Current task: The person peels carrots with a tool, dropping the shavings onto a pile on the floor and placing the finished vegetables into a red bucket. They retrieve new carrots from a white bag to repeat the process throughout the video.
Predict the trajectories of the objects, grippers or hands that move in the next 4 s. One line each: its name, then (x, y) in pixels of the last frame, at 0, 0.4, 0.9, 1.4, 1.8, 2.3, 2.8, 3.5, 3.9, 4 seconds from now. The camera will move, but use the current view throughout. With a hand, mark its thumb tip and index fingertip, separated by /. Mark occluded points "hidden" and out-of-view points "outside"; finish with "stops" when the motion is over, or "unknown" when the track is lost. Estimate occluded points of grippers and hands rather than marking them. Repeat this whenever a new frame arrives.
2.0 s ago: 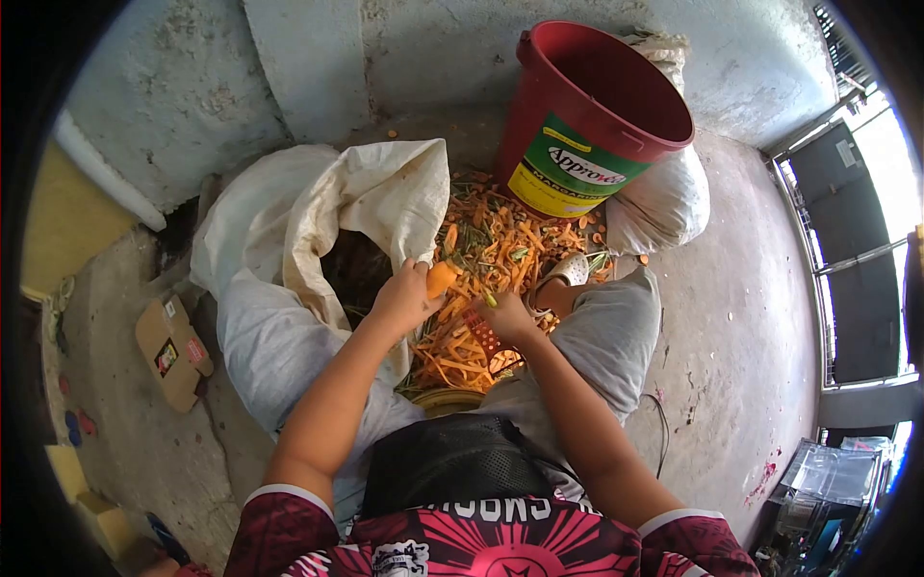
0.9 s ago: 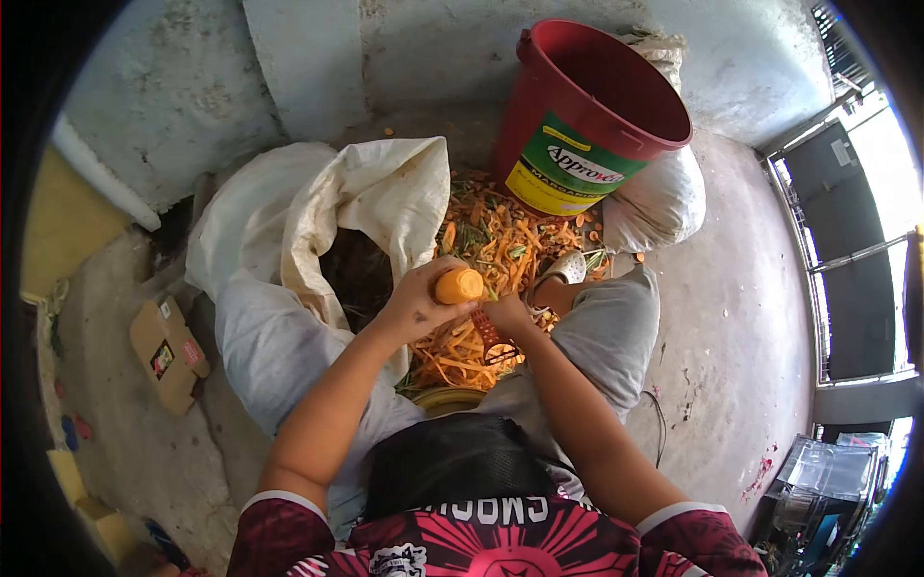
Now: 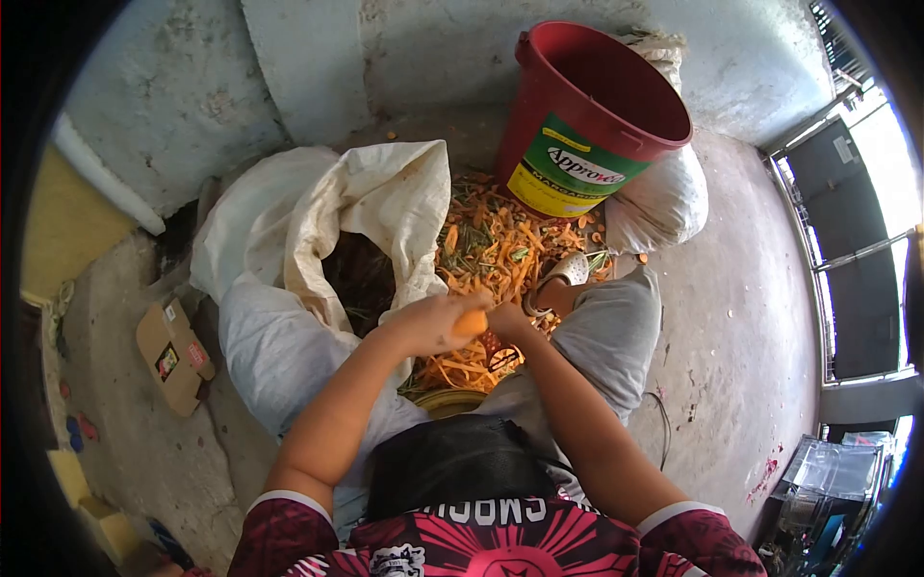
orange carrot: (469, 323) (529, 234) hidden hidden hidden hidden hidden hidden hidden hidden
orange carrot: hidden hidden hidden hidden hidden hidden hidden (375, 263) (383, 253) (369, 229)
yellow-handled knife: hidden hidden (528, 261) (565, 195) (523, 187) (515, 186) (512, 193) (513, 182) (532, 204) (548, 213)
orange grater-peeler: (497, 349) (493, 350) (509, 288) (548, 222) (513, 211) (506, 208) (502, 213) (503, 205) (523, 232) (538, 241)
left hand: (463, 338)/(479, 305) (502, 240)/(532, 222) (394, 185)/(387, 184) (373, 304)/(362, 297) (357, 253)/(338, 246) (353, 226)/(337, 225) (355, 231)/(341, 231) (374, 247)/(378, 250) (400, 270)/(406, 268) (389, 254)/(396, 245)
right hand: (481, 323)/(494, 327) (478, 328)/(491, 333) (511, 278)/(504, 276) (545, 195)/(540, 196) (511, 188)/(518, 194) (500, 186)/(509, 196) (500, 192)/(509, 200) (503, 182)/(511, 187) (523, 207)/(528, 211) (538, 219)/(541, 222)

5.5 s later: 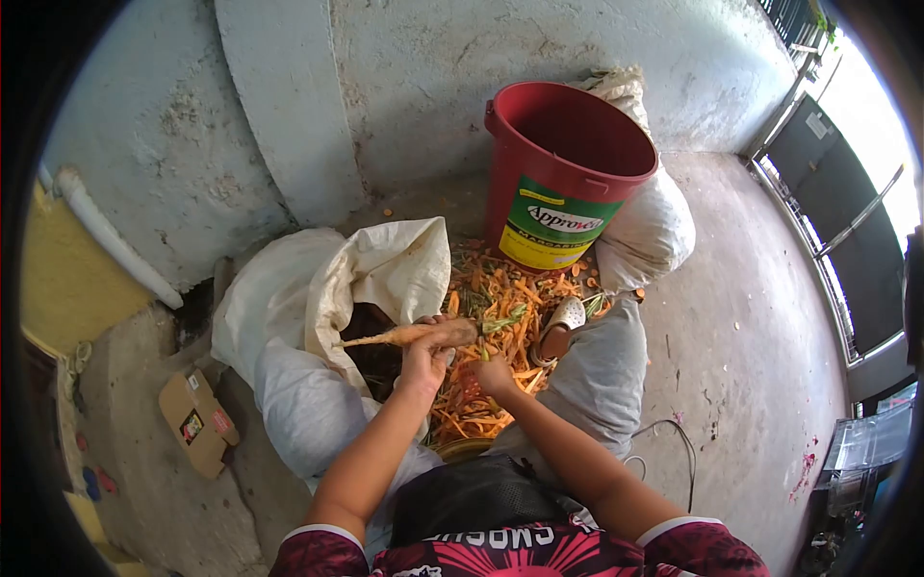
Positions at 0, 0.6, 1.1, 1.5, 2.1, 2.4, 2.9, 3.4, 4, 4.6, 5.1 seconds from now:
orange carrot: (423, 335) (427, 331) (426, 330) (415, 318) (419, 317) (421, 316) (423, 314) (432, 334) (455, 336) (426, 342) (441, 343)
yellow-handled knife: (484, 351) (486, 347) (484, 346) (478, 340) (478, 340) (481, 340) (479, 343) (481, 350) (486, 332) (527, 296) (517, 297)
orange grater-peeler: (471, 385) (471, 378) (474, 382) (465, 377) (461, 378) (460, 375) (456, 374) (465, 383) (491, 365) (493, 320) (475, 317)
left hand: (443, 335)/(432, 322) (444, 334)/(435, 320) (439, 336)/(431, 318) (425, 325)/(418, 307) (430, 323)/(422, 304) (430, 324)/(421, 303) (419, 317)/(419, 302) (429, 306)/(435, 313) (465, 352)/(452, 331) (413, 314)/(438, 322) (437, 321)/(457, 327)
right hand: (470, 365)/(465, 367) (471, 360)/(470, 360) (472, 361)/(469, 357) (464, 360)/(463, 364) (458, 358)/(450, 359) (462, 353)/(456, 357) (463, 354)/(461, 362) (472, 360)/(474, 363) (477, 343)/(484, 348) (504, 295)/(495, 309) (496, 290)/(487, 308)

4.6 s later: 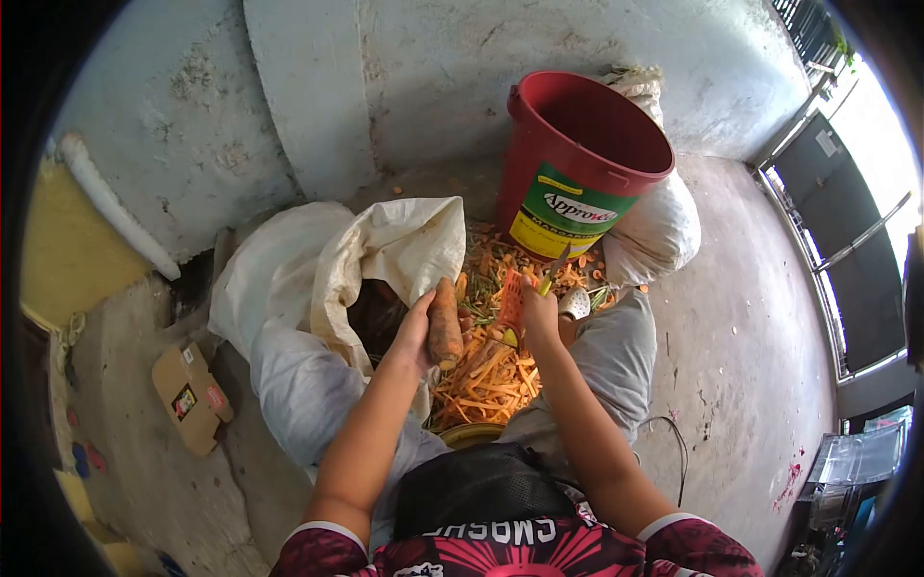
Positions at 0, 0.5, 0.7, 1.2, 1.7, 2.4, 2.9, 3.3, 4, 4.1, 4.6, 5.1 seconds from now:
orange carrot: (445, 322) (461, 323) (460, 327) (461, 339) (463, 322) (470, 325) (483, 339) (464, 330) (460, 341) (461, 345) (464, 332) (473, 324)
yellow-handled knife: (547, 281) (542, 280) (546, 283) (500, 288) (551, 254) (582, 236) (563, 232) (508, 284) (500, 291) (498, 290) (515, 282) (572, 227)
orange grater-peeler: (511, 303) (498, 299) (500, 300) (470, 308) (515, 269) (551, 242) (538, 248) (477, 297) (472, 305) (470, 306) (480, 293) (542, 235)
left hand: (433, 291)/(458, 301) (460, 299)/(478, 307) (453, 295)/(477, 303) (460, 306)/(480, 310) (458, 301)/(478, 313) (469, 299)/(491, 314) (474, 320)/(493, 338) (463, 303)/(483, 313) (461, 300)/(481, 312) (462, 303)/(483, 316) (462, 298)/(485, 309) (464, 302)/(487, 317)
right hand: (524, 279)/(514, 292) (520, 272)/(511, 289) (523, 273)/(512, 288) (485, 282)/(489, 283) (532, 244)/(529, 249) (568, 225)/(564, 229) (551, 237)/(557, 236) (496, 272)/(499, 267) (487, 285)/(493, 272) (488, 289)/(496, 271) (495, 272)/(498, 266) (557, 216)/(562, 220)

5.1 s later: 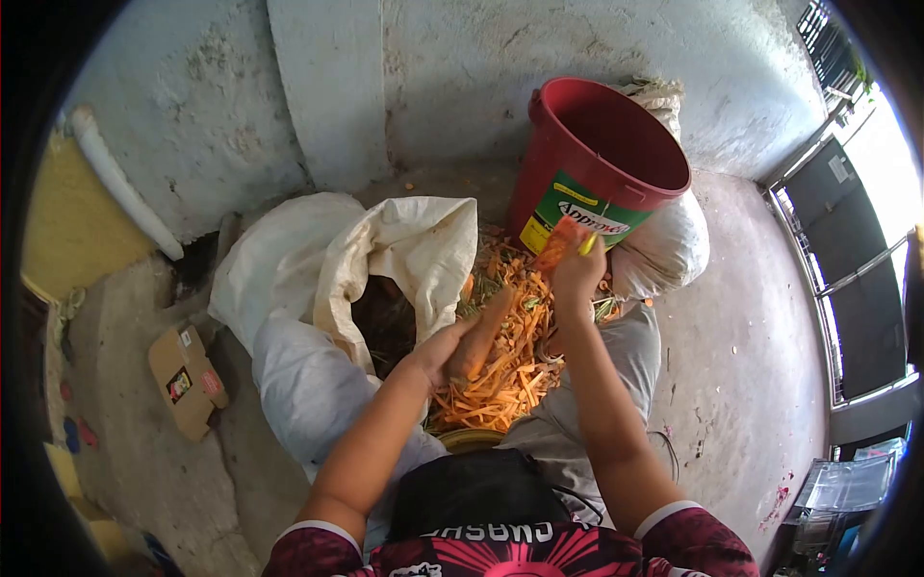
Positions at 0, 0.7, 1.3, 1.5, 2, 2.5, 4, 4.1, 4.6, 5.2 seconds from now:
orange carrot: (482, 332) (476, 329) (473, 329) (463, 354) (468, 347) (479, 334) (468, 339) (483, 346) (469, 333) (484, 345)
yellow-handled knife: (589, 241) (555, 270) (566, 267) (511, 304) (523, 304) (577, 268) (527, 268) (574, 241) (530, 292) (570, 244)
orange grater-peeler: (559, 247) (518, 278) (527, 277) (480, 314) (488, 313) (542, 276) (498, 274) (549, 250) (496, 298) (546, 254)
right hand: (575, 229)/(579, 232) (535, 258)/(537, 257) (543, 258)/(545, 255) (496, 296)/(505, 283) (504, 293)/(512, 285) (562, 258)/(562, 258) (515, 269)/(521, 259) (565, 240)/(568, 239) (510, 277)/(513, 279) (564, 244)/(569, 242)

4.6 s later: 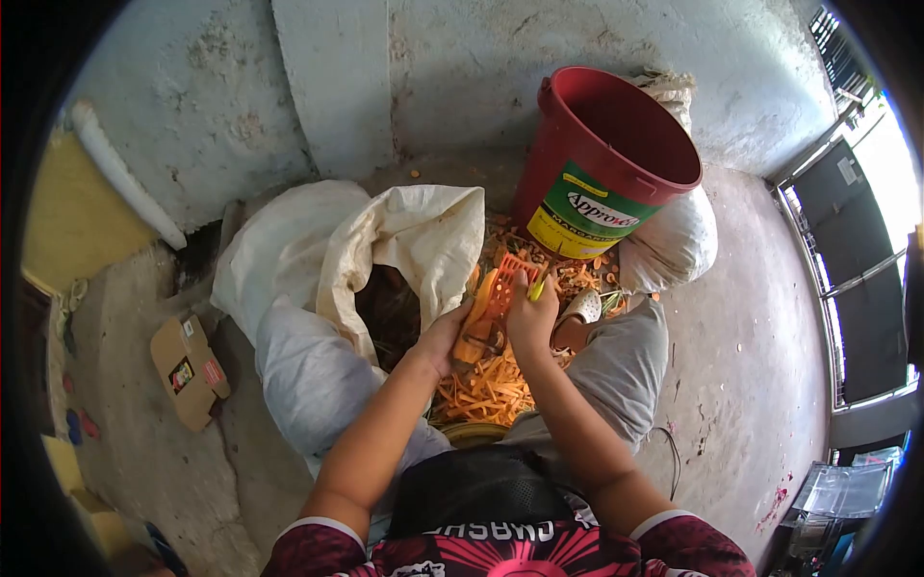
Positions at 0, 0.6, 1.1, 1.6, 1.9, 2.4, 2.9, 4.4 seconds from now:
orange carrot: (475, 326) (490, 339) (480, 304) (492, 307) (490, 319) (489, 337) (474, 318) (481, 319)
yellow-handled knife: (539, 286) (580, 237) (522, 309) (502, 336) (515, 325) (546, 298) (508, 327) (509, 325)
orange grater-peeler: (504, 291) (555, 246) (515, 340) (515, 366) (478, 371) (516, 313) (496, 361) (498, 360)
left hand: (469, 297)/(493, 308) (482, 318)/(502, 336) (478, 323)/(463, 308) (502, 329)/(493, 310) (499, 330)/(493, 302) (474, 356)/(476, 324) (464, 333)/(457, 321) (473, 339)/(463, 323)
right hand: (519, 270)/(521, 272) (574, 237)/(579, 235) (512, 313)/(510, 312) (514, 355)/(513, 350) (468, 339)/(456, 340) (521, 304)/(511, 302) (497, 338)/(499, 335) (494, 334)/(498, 338)

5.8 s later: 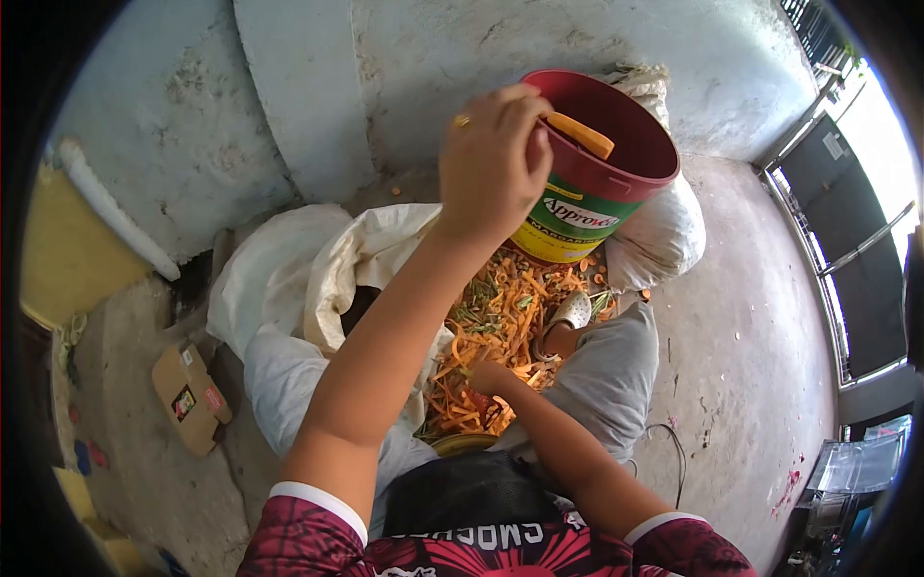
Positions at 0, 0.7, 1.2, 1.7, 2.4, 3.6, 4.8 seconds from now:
orange carrot: hidden hidden hidden hidden hidden (367, 290) (444, 308)
yellow-handled knife: hidden (521, 293) (490, 270) (477, 271) (481, 273) (492, 262) (481, 364)
orange grater-peeler: (478, 398) (538, 324) (498, 298) (486, 295) (489, 293) (494, 284) hidden
open white woven sack: (332, 284) (347, 301) (345, 293) stops
left hand: (545, 127)/(545, 105) (377, 387)/(370, 383) (317, 267)/(318, 274) (309, 283)/(302, 272) (348, 272)/(335, 273) (364, 291)/(354, 283) (451, 293)/(452, 296)
right hand: (474, 387)/(484, 389) (533, 311)/(535, 304) (489, 280)/(496, 275) (481, 281)/(486, 276) (484, 281)/(488, 277) (492, 273)/(496, 266) (492, 375)/(505, 363)

